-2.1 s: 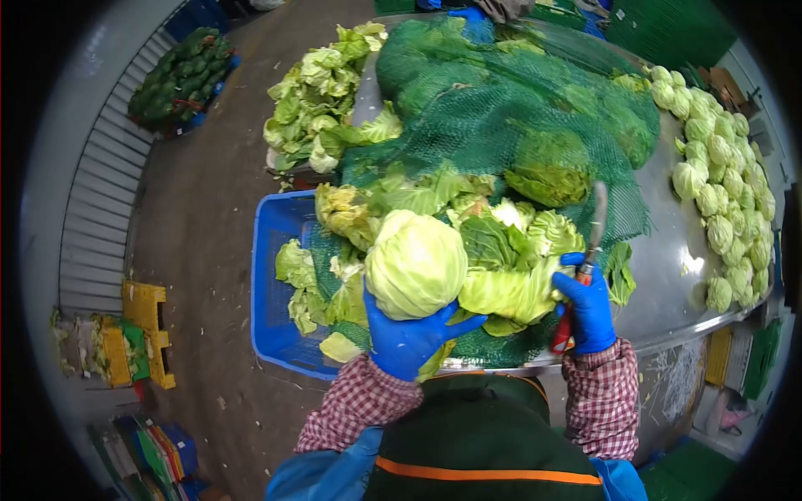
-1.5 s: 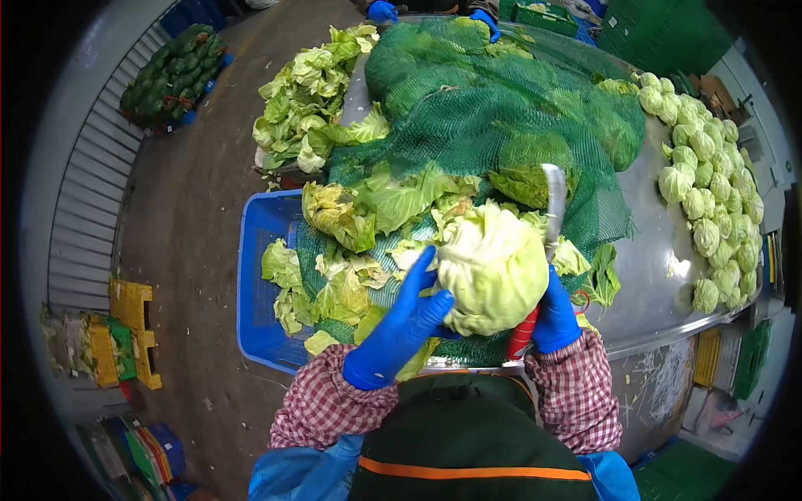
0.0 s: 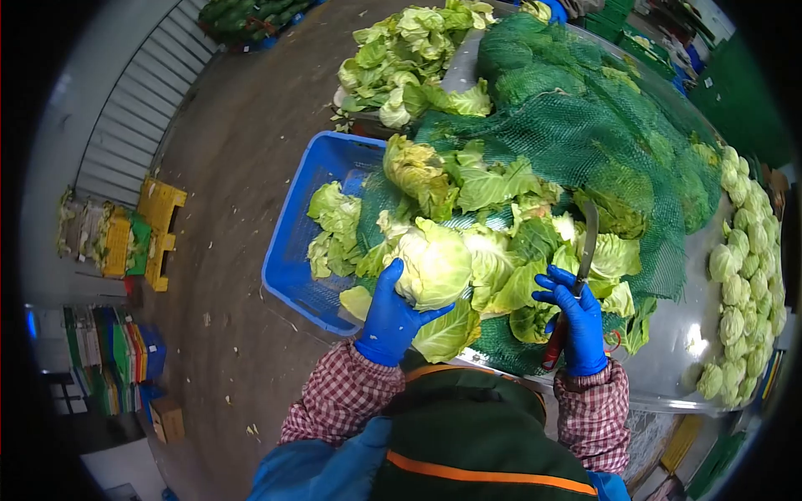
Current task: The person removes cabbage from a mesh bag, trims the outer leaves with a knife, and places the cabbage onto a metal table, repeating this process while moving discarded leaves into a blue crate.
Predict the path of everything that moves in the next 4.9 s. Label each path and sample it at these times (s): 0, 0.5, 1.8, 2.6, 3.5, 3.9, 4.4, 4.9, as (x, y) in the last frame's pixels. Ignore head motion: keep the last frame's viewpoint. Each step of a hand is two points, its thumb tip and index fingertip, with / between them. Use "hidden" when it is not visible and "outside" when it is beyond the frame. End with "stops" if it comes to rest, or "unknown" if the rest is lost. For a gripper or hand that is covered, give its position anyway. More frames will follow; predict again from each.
pale peeled cabbage: (429, 264) (327, 218) hidden hidden hidden hidden hidden hidden
red-handled knife: (580, 281) (642, 279) (734, 301) (530, 330) (606, 299) (574, 298) (592, 303) (573, 293)
large leafy cabbage: (614, 200) (614, 200) (483, 311) (503, 298) (538, 283) (539, 261) (530, 280) (523, 281)
cabbage stem end with outer leaves: hidden hidden hidden hidden hidden hidden (517, 237) (503, 192)
left hand: (396, 262)/(425, 251) (379, 245)/(412, 223) (469, 353)/(471, 276) (508, 317)/(492, 248) (516, 315)/(516, 227) (535, 287)/(521, 193) (465, 251)/(454, 219) (479, 191)/(452, 156)
right hand: (556, 288)/(550, 270) (629, 272)/(620, 262) (742, 270)/(729, 262) (523, 339)/(535, 331) (581, 311)/(594, 288) (540, 313)/(574, 295) (574, 310)/(596, 284) (558, 308)/(576, 284)

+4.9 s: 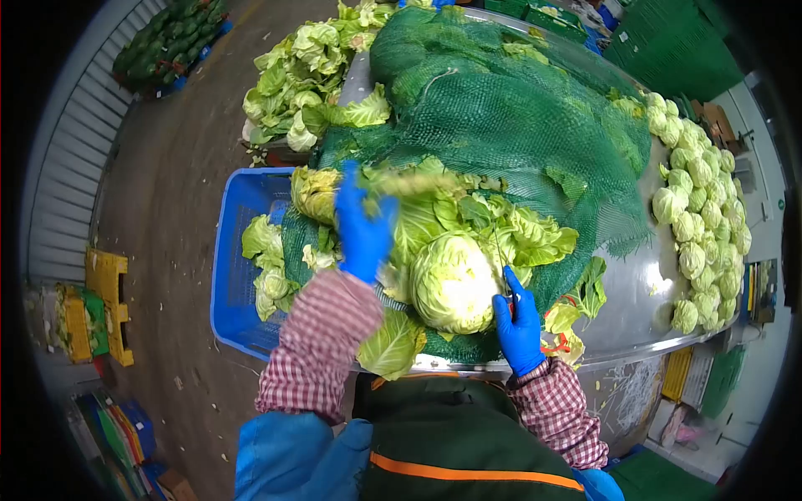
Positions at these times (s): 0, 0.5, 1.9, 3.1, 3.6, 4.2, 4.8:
red-handled knife: (508, 283) (521, 286) (527, 308) (544, 314) (532, 311) (492, 297) (536, 279)
large leafy cabbage: (454, 283) (466, 300) (475, 318) (475, 311) (474, 313) (457, 295) (456, 304)
cabbage stem end with outer leaves: (414, 198) (418, 177) stops
left hand: (386, 205)/(352, 176) (457, 306)/(445, 253) (479, 359)/(450, 288) (482, 347)/(445, 280) (480, 353)/(448, 286) (459, 319)/(418, 259) (467, 338)/(423, 280)
right hand: (496, 302)/(509, 273) (517, 302)/(522, 279) (515, 325)/(526, 300) (553, 338)/(560, 312) (522, 331)/(536, 309) (509, 324)/(502, 292) (511, 290)/(540, 252)

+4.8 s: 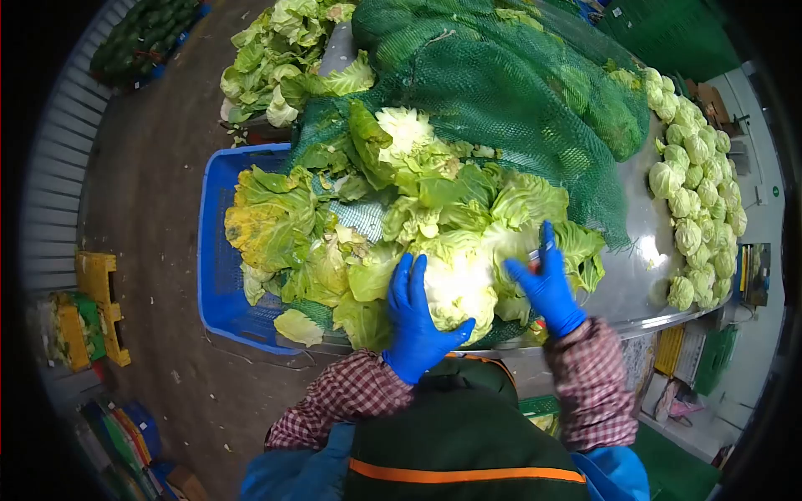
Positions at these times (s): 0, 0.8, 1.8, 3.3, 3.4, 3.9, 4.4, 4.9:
red-handled knife: (536, 254) (539, 274) (563, 296) (533, 269) (538, 249) (577, 280) (505, 271) (540, 244)
large leafy cabbage: (454, 283) (481, 283) (511, 272) (516, 250) (515, 252) (477, 268) (490, 249) (500, 247)
left hand: (466, 319)/(417, 258) (471, 332)/(435, 288) (483, 315)/(518, 270) (513, 289)/(515, 226) (504, 291)/(505, 227) (484, 306)/(449, 239) (499, 286)/(461, 210) (508, 289)/(484, 215)
right hand: (510, 266)/(540, 226) (517, 297)/(524, 261) (538, 297)/(538, 284) (537, 264)/(541, 255) (532, 252)/(534, 248) (559, 295)/(571, 271) (518, 302)/(515, 275) (537, 254)/(542, 230)

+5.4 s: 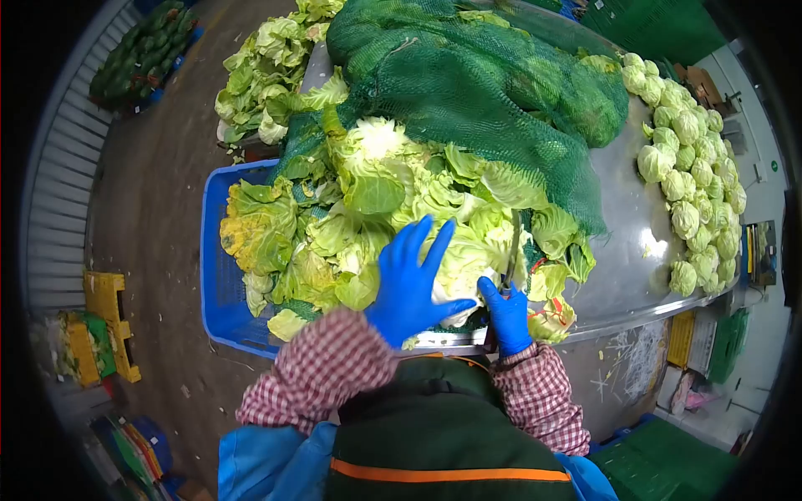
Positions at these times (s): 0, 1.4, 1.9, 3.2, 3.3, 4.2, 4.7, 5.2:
red-handled knife: (509, 276) (452, 277) (448, 271) (473, 320) (472, 327) (509, 246) (502, 270) (513, 266)
large leafy cabbage: (459, 269) (411, 272) (403, 276) (426, 312) (427, 317) (454, 289) (464, 259) (470, 267)
left hand: (464, 303)/(445, 236) (418, 282)/(419, 248) (378, 196)/(372, 189) (434, 259)/(419, 239) (428, 248)/(412, 235) (459, 330)/(434, 261) (473, 310)/(449, 244) (478, 307)/(453, 238)
right hand: (485, 277)/(492, 269) (425, 302)/(443, 261) (421, 297)/(434, 261) (444, 350)/(449, 313) (448, 356)/(452, 319) (501, 245)/(500, 231) (492, 292)/(494, 272) (504, 295)/(510, 264)

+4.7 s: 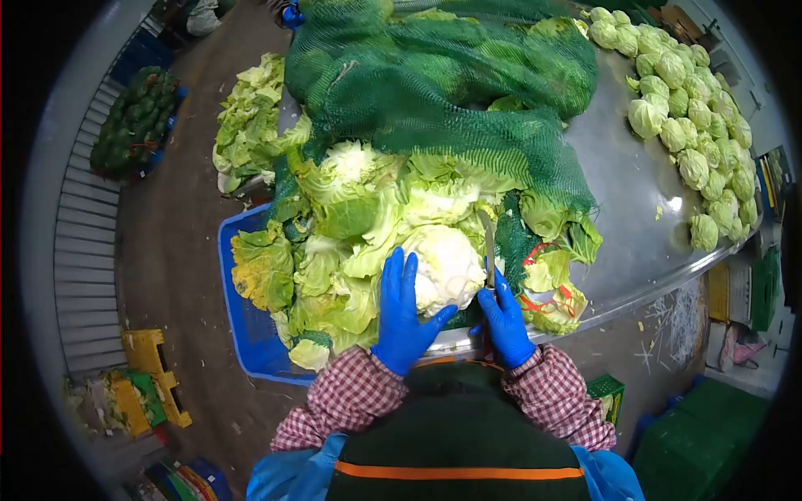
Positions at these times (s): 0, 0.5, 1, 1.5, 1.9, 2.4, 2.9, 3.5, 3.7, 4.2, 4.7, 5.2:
red-handled knife: (490, 269) (493, 266) (482, 286) (496, 275) (479, 264) (434, 265) (405, 306) (412, 296) (470, 243) (477, 304) (368, 337) (358, 387)
large leafy cabbage: (440, 268) (444, 276) (437, 285) (445, 301) (413, 314) (414, 315) (381, 330) (371, 338) (358, 341) (326, 294) (325, 325) (326, 313)
left hand: (462, 316)/(418, 257) (463, 313)/(418, 252) (451, 320)/(417, 262) (463, 329)/(428, 274) (419, 352)/(388, 293) (415, 354)/(382, 296) (399, 358)/(345, 312) (378, 357)/(336, 309) (347, 365)/(330, 311) (352, 336)/(295, 271) (373, 380)/(307, 324) (373, 359)/(297, 313)
right hand: (481, 295)/(484, 273) (488, 297)/(490, 265) (486, 319)/(485, 289) (502, 295)/(501, 271) (474, 291)/(475, 273) (419, 285)/(432, 266) (404, 339)/(397, 301) (407, 315)/(411, 301) (444, 262)/(449, 253) (428, 321)/(430, 282) (368, 357)/(353, 300) (366, 368)/(348, 340)

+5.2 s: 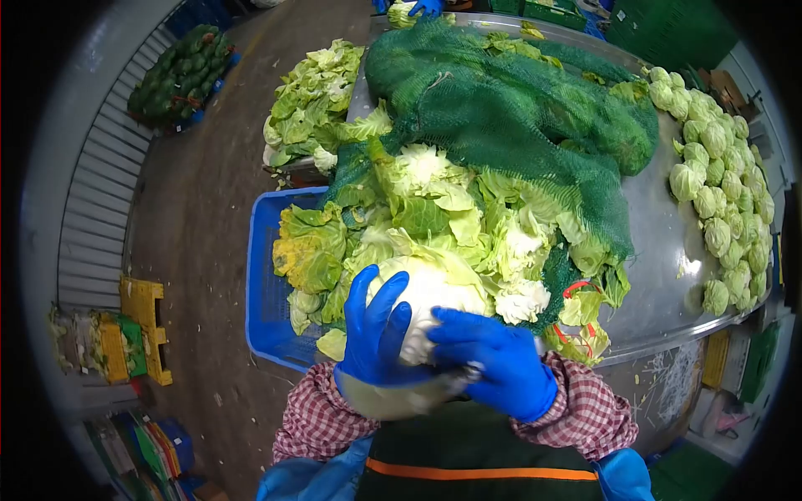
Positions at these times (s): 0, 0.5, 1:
red-handled knife: (445, 383) (518, 260) (554, 238)
large leafy cabbage: (426, 307) (427, 338) (426, 304)
left hand: (451, 358)/(412, 301) (418, 285)/(457, 278) (384, 287)/(426, 270)
right hand: (454, 365)/(446, 336) (495, 284)/(486, 273) (542, 255)/(548, 216)

